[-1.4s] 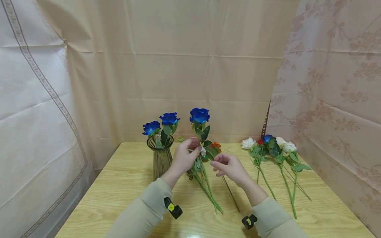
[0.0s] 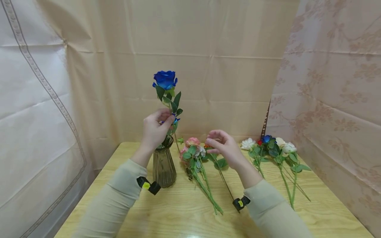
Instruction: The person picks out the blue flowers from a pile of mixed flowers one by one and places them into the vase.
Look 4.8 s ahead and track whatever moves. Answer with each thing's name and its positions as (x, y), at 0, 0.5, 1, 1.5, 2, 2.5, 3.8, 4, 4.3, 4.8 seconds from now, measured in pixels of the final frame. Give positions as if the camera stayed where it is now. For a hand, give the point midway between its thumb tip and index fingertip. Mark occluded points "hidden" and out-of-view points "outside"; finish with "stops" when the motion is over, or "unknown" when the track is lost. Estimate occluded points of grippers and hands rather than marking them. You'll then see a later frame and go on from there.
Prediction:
blue rose: (166, 82) (152, 67) (145, 70) (151, 86) (152, 98) (151, 109) (156, 131) stops
left hand: (174, 114) (161, 102) (155, 104) (155, 116) (155, 125) (155, 134) (157, 140) (155, 138) (152, 139) (152, 144)
right hand: (208, 137) (201, 128) (198, 127) (193, 136) (188, 143) (190, 149) (192, 149) (194, 145) (197, 141) (203, 142)

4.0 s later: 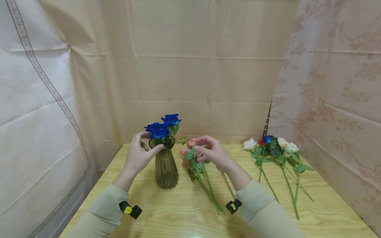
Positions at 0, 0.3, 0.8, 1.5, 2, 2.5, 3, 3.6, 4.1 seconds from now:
left hand: (157, 139) (154, 140) (154, 144) (160, 152) (163, 155) stops
right hand: (195, 145) (198, 142) (205, 143) (211, 149) (218, 153) (229, 153) (241, 150) (256, 146) (270, 143)

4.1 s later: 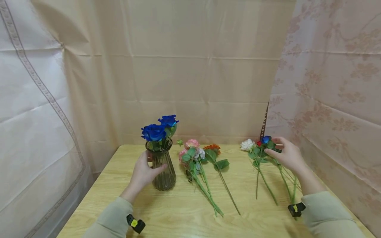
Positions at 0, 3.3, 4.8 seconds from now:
blue rose: (266, 140) (268, 137) (247, 104)
right hand: (267, 144) (292, 176) (255, 154)

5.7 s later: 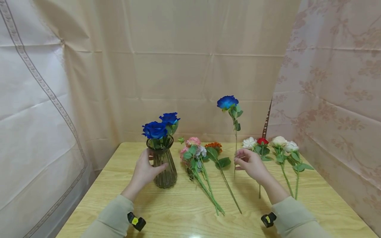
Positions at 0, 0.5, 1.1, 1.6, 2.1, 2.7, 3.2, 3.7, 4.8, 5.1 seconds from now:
blue rose: (227, 104) (220, 105) (220, 105) (219, 106) (218, 106) (216, 107) (213, 109) (209, 111) (201, 113) (199, 115)
left hand: (163, 158) (163, 158) (163, 157) (161, 157) (169, 162) (191, 164) (203, 160) (211, 151) (213, 141) (213, 141)
right hand: (235, 158) (228, 161) (227, 161) (228, 161) (227, 162) (226, 164) (224, 165) (220, 167) (215, 168) (215, 168)

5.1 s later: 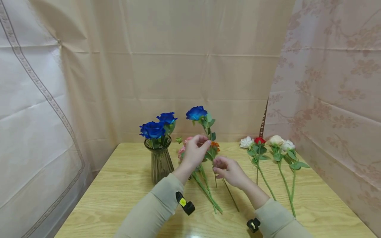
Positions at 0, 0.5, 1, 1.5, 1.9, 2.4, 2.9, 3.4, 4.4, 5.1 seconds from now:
blue rose: (196, 114) (194, 115) (194, 114) (191, 109) (185, 102) (181, 90) (184, 81) (182, 72) (182, 50) (181, 63)
left hand: (211, 140) (209, 140) (208, 140) (203, 139) (195, 133) (188, 122) (186, 115) (184, 107) (181, 92) (180, 101)
right hand: (213, 167) (212, 168) (213, 165) (220, 158) (221, 154) (217, 150) (212, 145) (210, 137) (207, 126) (205, 126)

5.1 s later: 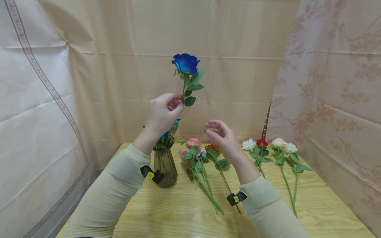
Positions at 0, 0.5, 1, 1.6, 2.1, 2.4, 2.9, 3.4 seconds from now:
blue rose: (186, 65) (189, 81) (185, 91) (182, 103) (179, 111) (183, 118) (182, 126) (182, 126)
left hand: (184, 102) (183, 114) (179, 122) (175, 131) (169, 135) (168, 136) (164, 134) (151, 128)
right hand: (208, 127) (207, 130) (202, 135) (197, 141) (194, 143) (194, 144) (197, 142) (204, 136)

